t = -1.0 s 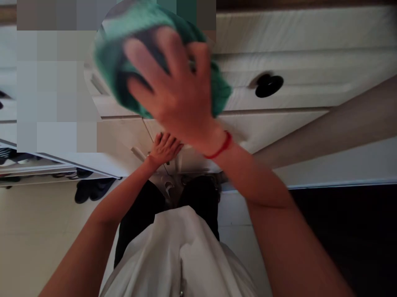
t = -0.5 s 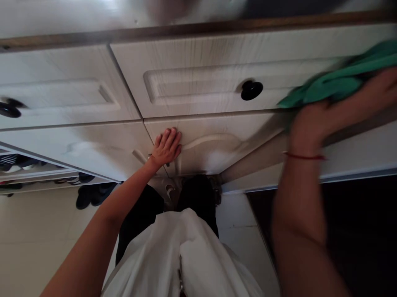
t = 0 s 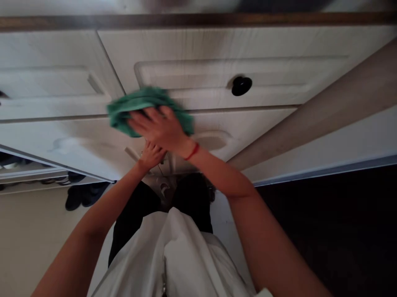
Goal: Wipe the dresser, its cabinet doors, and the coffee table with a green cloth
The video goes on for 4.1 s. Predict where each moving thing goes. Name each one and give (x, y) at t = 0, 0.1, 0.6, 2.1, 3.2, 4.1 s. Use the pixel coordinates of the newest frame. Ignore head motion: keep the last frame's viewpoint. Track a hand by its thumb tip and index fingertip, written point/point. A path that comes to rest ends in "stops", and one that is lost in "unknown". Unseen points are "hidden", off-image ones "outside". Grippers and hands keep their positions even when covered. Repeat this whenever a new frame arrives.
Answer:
green cloth: (149, 111) (211, 103) (216, 108) outside outside (7, 115)
left hand: (165, 148)/(168, 142) (165, 148)/(169, 141) (168, 150)/(171, 144) (52, 161)/(20, 151) (68, 199)/(68, 193) (95, 198)/(97, 193)
right hand: (141, 123)/(130, 119) (198, 117)/(191, 113) (188, 120)/(190, 116) outside unknown

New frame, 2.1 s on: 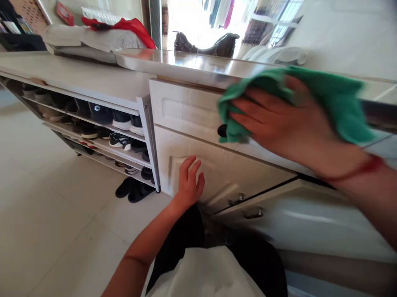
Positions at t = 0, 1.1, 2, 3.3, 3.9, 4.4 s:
green cloth: (288, 103) (253, 96) (218, 138) (280, 166) (264, 105) (329, 180)
left hand: (199, 173)/(201, 161) (175, 204)/(180, 199) (199, 218)/(207, 217) (185, 214)/(190, 212) (179, 214)/(183, 212) (208, 215)/(206, 213)
right hand: (252, 114)/(237, 113) (237, 79)/(210, 108) (210, 146)/(187, 134) (258, 172)/(246, 169) (242, 106)/(215, 117) (312, 187)/(302, 176)

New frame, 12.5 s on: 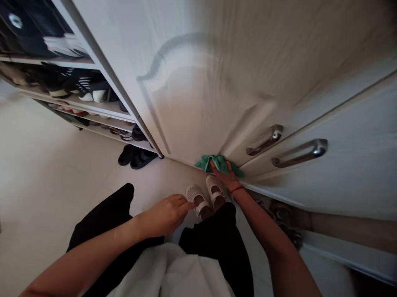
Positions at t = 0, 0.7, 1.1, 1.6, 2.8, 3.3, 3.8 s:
green cloth: hidden (232, 101) (143, 99) (258, 78) outside (66, 13) hidden
left hand: (181, 208)/(196, 207) (182, 203)/(184, 199) (168, 197)/(171, 190) (165, 199)/(168, 192) (173, 200)/(176, 194) (167, 190)/(170, 186) (169, 200)/(172, 194)

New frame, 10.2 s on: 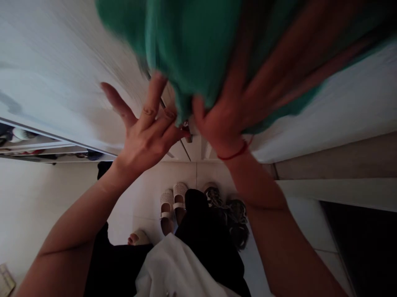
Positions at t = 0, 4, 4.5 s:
green cloth: (217, 54) hidden outside
left hand: (182, 133)/(194, 119) (151, 205)/(155, 196) (138, 206)/(143, 200)

